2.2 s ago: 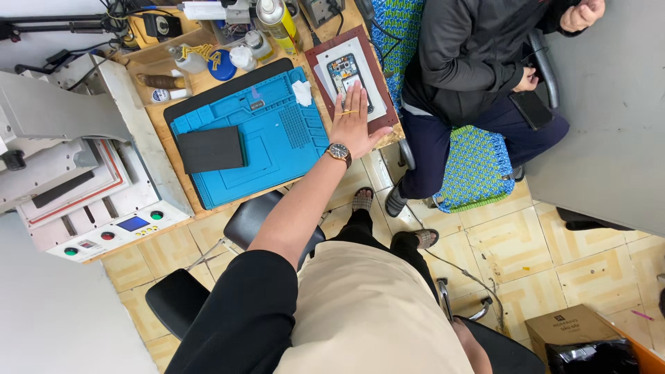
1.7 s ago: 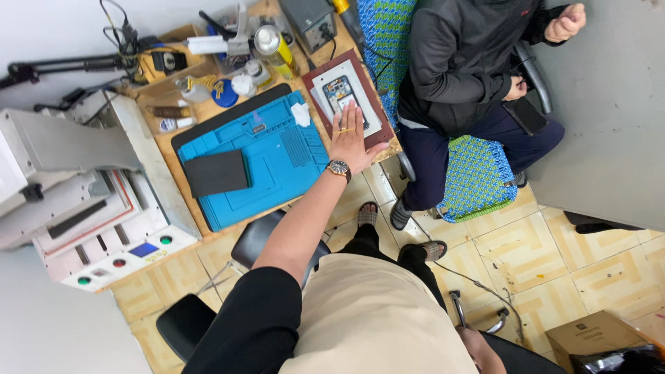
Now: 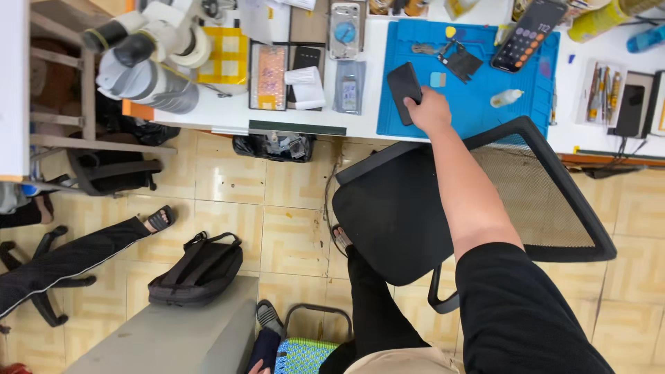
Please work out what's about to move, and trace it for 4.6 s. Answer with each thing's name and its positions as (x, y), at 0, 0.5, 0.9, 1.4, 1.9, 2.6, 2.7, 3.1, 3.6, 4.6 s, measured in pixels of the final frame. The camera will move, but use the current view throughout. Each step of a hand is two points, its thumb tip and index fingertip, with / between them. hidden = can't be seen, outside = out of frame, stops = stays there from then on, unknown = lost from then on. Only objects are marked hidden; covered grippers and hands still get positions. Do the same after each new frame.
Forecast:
small blue pry tool with metal blade: (437, 79) (418, 73) (362, 157) outside outside outside outside outside outside outside
black smartphone: (405, 92) (389, 89) (389, 89) hidden hidden hidden hidden hidden hidden hidden
right hand: (404, 97)/(415, 94) (425, 83)/(431, 73) (362, 173)/(362, 174) outside outside outside outside outside outside outside

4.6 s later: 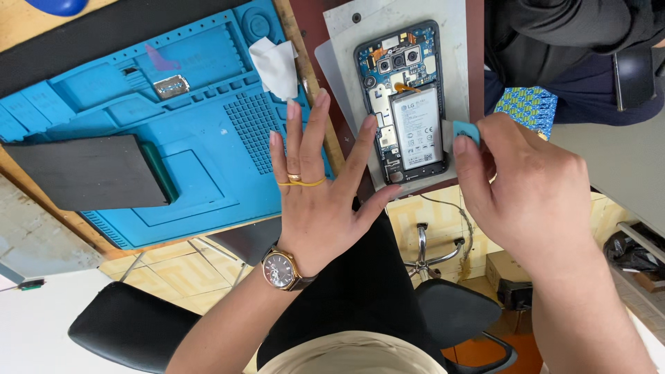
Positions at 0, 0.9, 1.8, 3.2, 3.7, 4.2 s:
small blue pry tool with metal blade: (460, 134) (461, 133) (448, 131) (458, 111) stops
right hand: (471, 143)/(487, 153) (467, 145)/(490, 156) (447, 130)/(472, 163) (460, 115)/(487, 112) (458, 112)/(478, 114) (458, 113)/(479, 116)

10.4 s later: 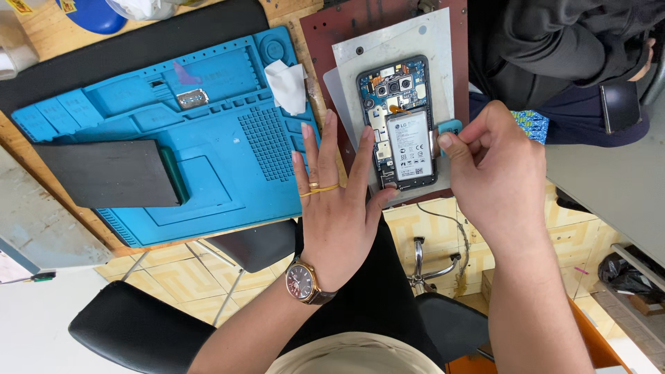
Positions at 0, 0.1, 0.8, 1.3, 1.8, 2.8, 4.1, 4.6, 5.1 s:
left hand: (391, 190)/(372, 136) (391, 190)/(372, 136) (391, 190)/(371, 136) (390, 190)/(371, 137) (393, 194)/(380, 151) (391, 191)/(381, 148) (392, 193)/(386, 143) (419, 140)/(442, 140) (416, 142)/(444, 143)
right hand: (451, 143)/(470, 150) (451, 144)/(470, 150) (451, 143)/(468, 150) (451, 144)/(471, 142) (440, 149)/(460, 171) (445, 128)/(476, 135) (447, 146)/(473, 155) (452, 152)/(476, 155) (446, 148)/(475, 155)

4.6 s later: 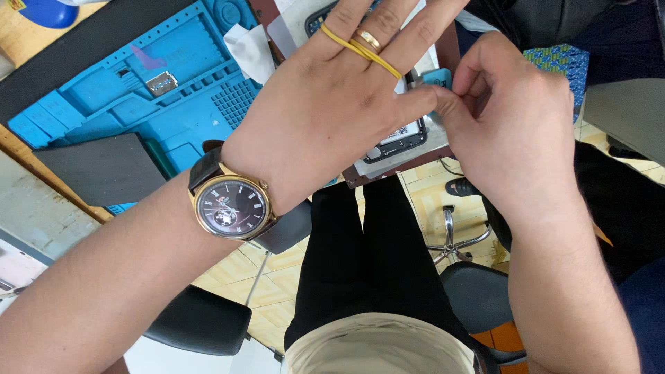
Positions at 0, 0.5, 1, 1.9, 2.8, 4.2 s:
small blue pry tool with metal blade: (433, 80) (436, 79) (435, 95) (425, 72) (421, 71) (435, 105)
left hand: (394, 89)/(420, 86) (391, 93)/(424, 89) (347, 117)/(413, 58) (391, 155)/(332, 89) (384, 150)/(329, 93) (384, 154)/(333, 93)
right hand: (440, 100)/(466, 98) (432, 95)/(466, 98) (429, 104)/(463, 92) (426, 73)/(442, 75) (421, 76)/(442, 105) (435, 115)/(455, 133)

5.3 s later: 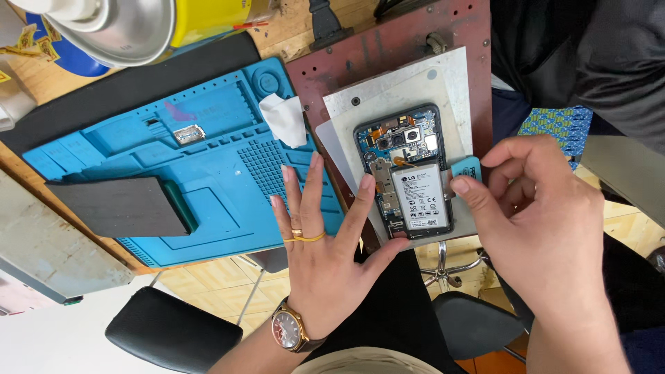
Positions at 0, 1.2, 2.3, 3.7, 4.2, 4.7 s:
small blue pry tool with metal blade: (461, 176) (422, 316) outside outside hidden hidden
left hand: (408, 242)/(372, 184) (427, 310)/(447, 274) (436, 359)/(442, 342) (474, 368)/(481, 354) (430, 342)/(435, 321) unknown
right hand: (461, 186)/(491, 168) (430, 348)/(436, 349) outside unknown

